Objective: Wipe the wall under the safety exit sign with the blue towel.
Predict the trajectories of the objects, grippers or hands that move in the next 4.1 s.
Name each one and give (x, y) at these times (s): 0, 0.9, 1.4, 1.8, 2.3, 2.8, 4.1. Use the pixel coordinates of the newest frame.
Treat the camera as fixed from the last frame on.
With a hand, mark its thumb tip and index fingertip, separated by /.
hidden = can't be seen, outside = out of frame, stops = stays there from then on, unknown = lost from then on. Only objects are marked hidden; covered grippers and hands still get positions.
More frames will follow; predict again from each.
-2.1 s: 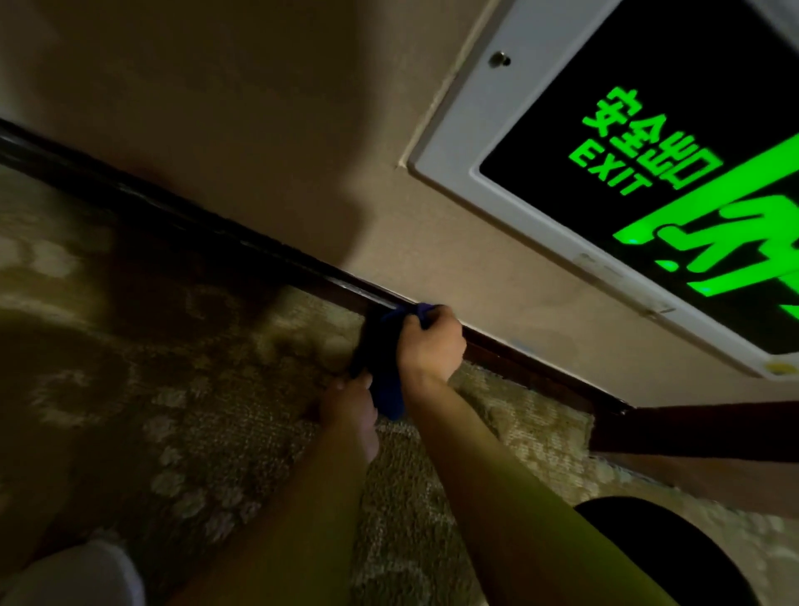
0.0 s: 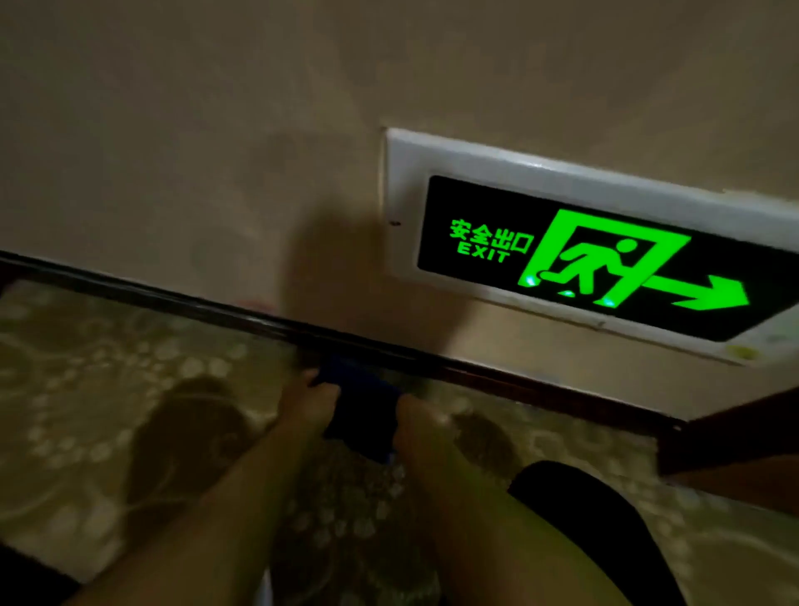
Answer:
blue towel: (362, 407) (407, 399) (394, 380) (356, 370) (356, 374) (359, 371) (372, 367)
left hand: (339, 388)/(332, 379) (381, 397)/(378, 386) (367, 379)/(359, 372) (336, 385)/(329, 378) (341, 386)/(335, 380) (337, 381)/(332, 375) (341, 353)/(345, 351)
right hand: (404, 386)/(415, 395) (425, 405)/(435, 402) (428, 372)/(440, 375) (377, 355)/(387, 353) (377, 357)/(379, 357) (385, 356)/(391, 353) (395, 359)/(397, 360)

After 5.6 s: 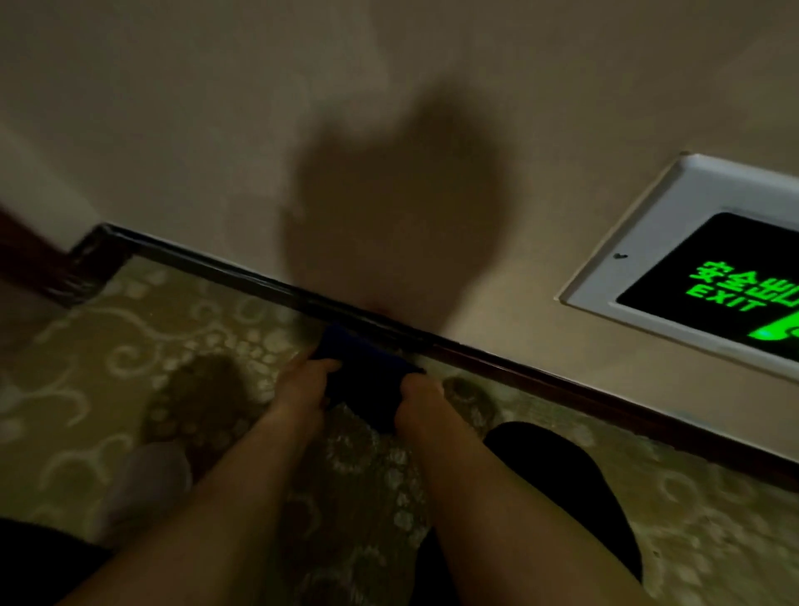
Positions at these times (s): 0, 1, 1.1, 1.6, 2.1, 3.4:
blue towel: (367, 377) (386, 362) (388, 361) (396, 353) (377, 349) (335, 337)
left hand: (341, 361)/(334, 340) (360, 339)/(357, 347) (358, 338)/(357, 343) (382, 352)/(384, 346) (368, 359)/(376, 352) (302, 332)/(294, 329)
right hand: (407, 368)/(404, 363) (403, 363)/(408, 354) (401, 363)/(406, 357) (423, 344)/(428, 344) (389, 331)/(400, 326) (358, 331)/(363, 333)

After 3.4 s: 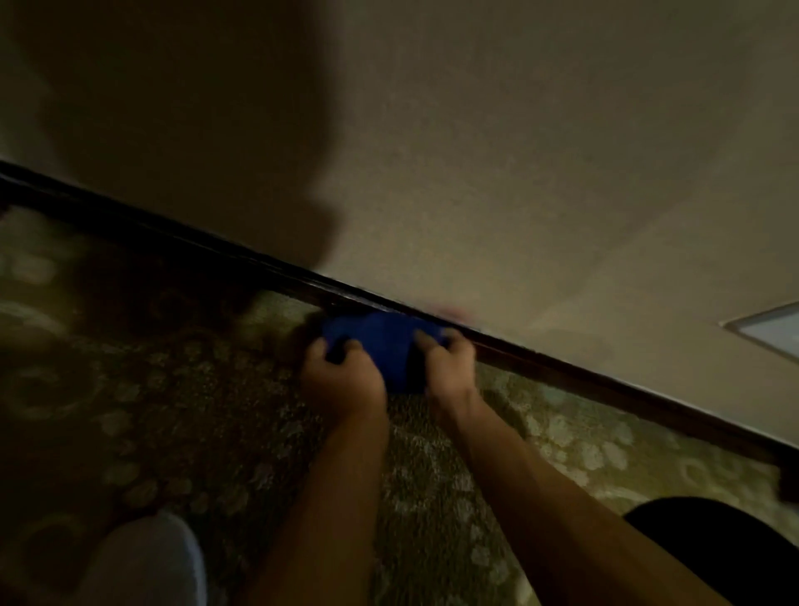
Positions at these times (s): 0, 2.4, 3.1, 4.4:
blue towel: (388, 347) (380, 351) (325, 326) (392, 336)
left hand: (348, 343)/(326, 336) (324, 342)/(314, 338) (280, 302)/(272, 290) (376, 307)/(379, 302)
right hand: (417, 338)/(418, 340) (438, 327)/(434, 321) (345, 334)/(347, 330) (391, 362)/(389, 353)

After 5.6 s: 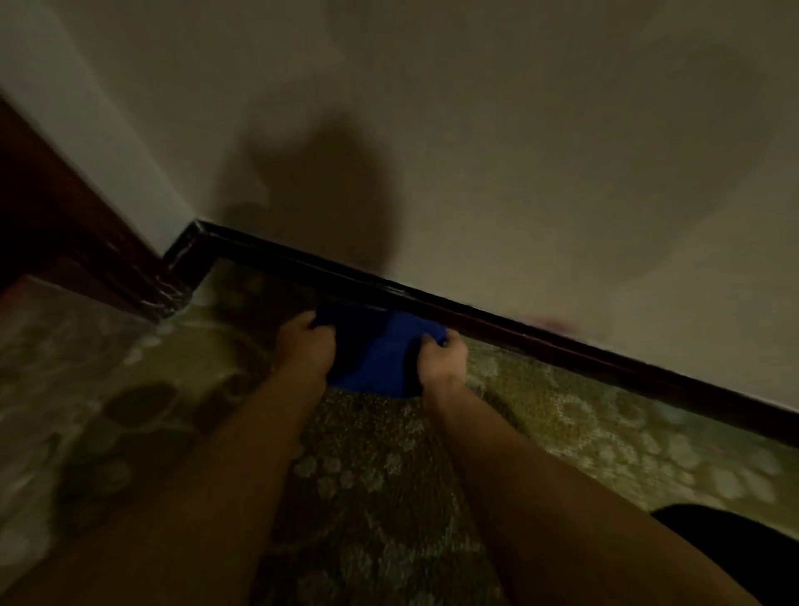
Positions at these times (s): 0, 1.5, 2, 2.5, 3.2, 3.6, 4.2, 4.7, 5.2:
blue towel: (376, 351) (381, 320) (370, 314) (349, 311) (363, 315) (390, 326) (387, 327) (377, 321) (269, 285)
left hand: (333, 326)/(323, 313) (353, 302)/(356, 302) (346, 303)/(352, 292) (337, 306)/(336, 290) (339, 281)/(343, 270) (368, 298)/(374, 287) (356, 287)/(357, 279) (338, 283)/(341, 271) (237, 269)/(230, 258)
right hand: (424, 338)/(428, 336) (424, 303)/(412, 303) (408, 295)/(412, 299) (371, 289)/(375, 285) (374, 333)/(369, 332) (395, 335)/(388, 331) (409, 331)/(403, 328) (399, 321)/(401, 317) (295, 285)/(294, 272)

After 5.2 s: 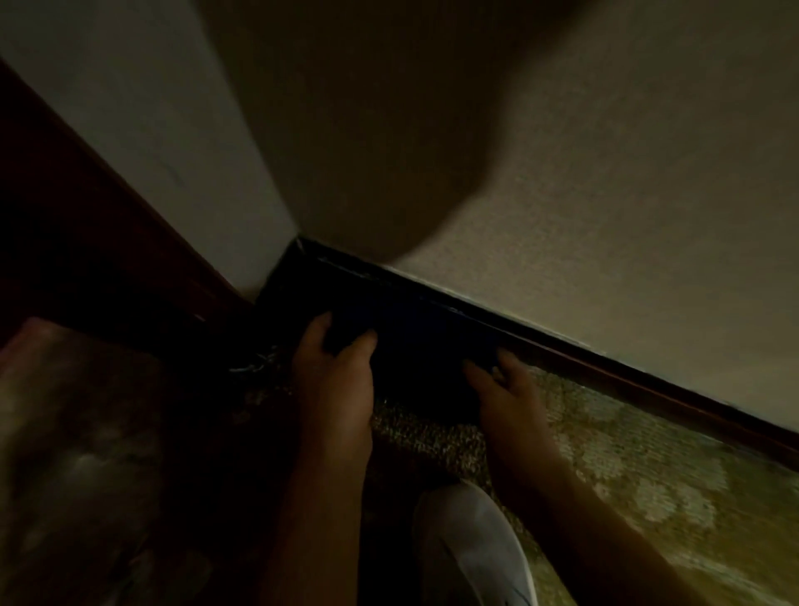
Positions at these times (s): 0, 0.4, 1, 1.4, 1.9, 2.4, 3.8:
blue towel: (418, 356) (414, 343) (478, 359) (485, 369) (403, 363) (373, 300) (568, 411)
left hand: (371, 331)/(353, 305) (358, 290)/(343, 282) (420, 297)/(428, 308) (425, 307)/(430, 310) (337, 353)/(320, 338) (328, 279)/(338, 283) (502, 365)/(499, 344)
right hand: (460, 358)/(456, 337) (461, 356)/(452, 335) (500, 378)/(491, 361) (507, 388)/(493, 381) (447, 342)/(434, 329) (385, 341)/(379, 330) (605, 410)/(587, 388)

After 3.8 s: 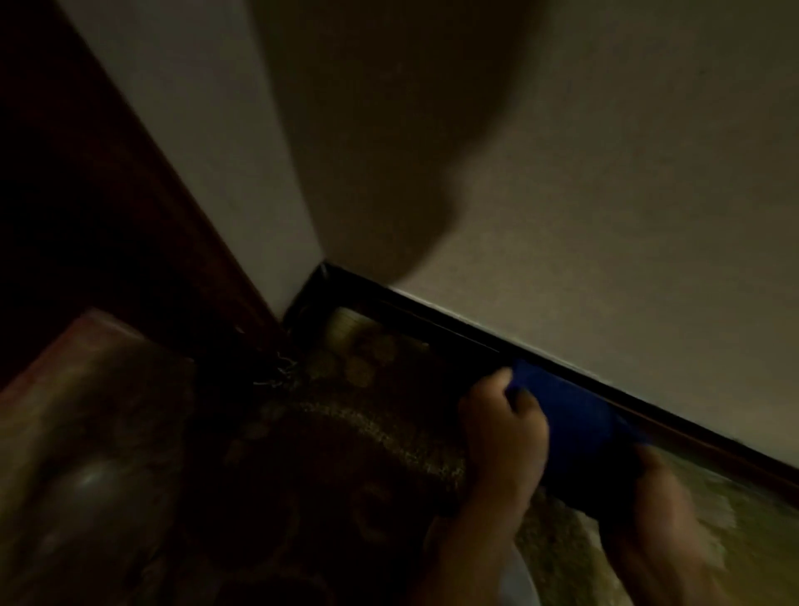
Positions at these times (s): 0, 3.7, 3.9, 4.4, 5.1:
blue towel: (578, 440) (225, 419) (250, 429) (310, 370) (291, 411)
left hand: (515, 391)/(511, 372) (181, 453)/(173, 480) (209, 452)/(162, 480) (282, 403)/(260, 413) (225, 414)/(205, 428)
right hand: (614, 440)/(596, 419) (246, 373)/(231, 366) (281, 385)/(270, 384) (318, 300)/(320, 296) (313, 369)/(309, 372)

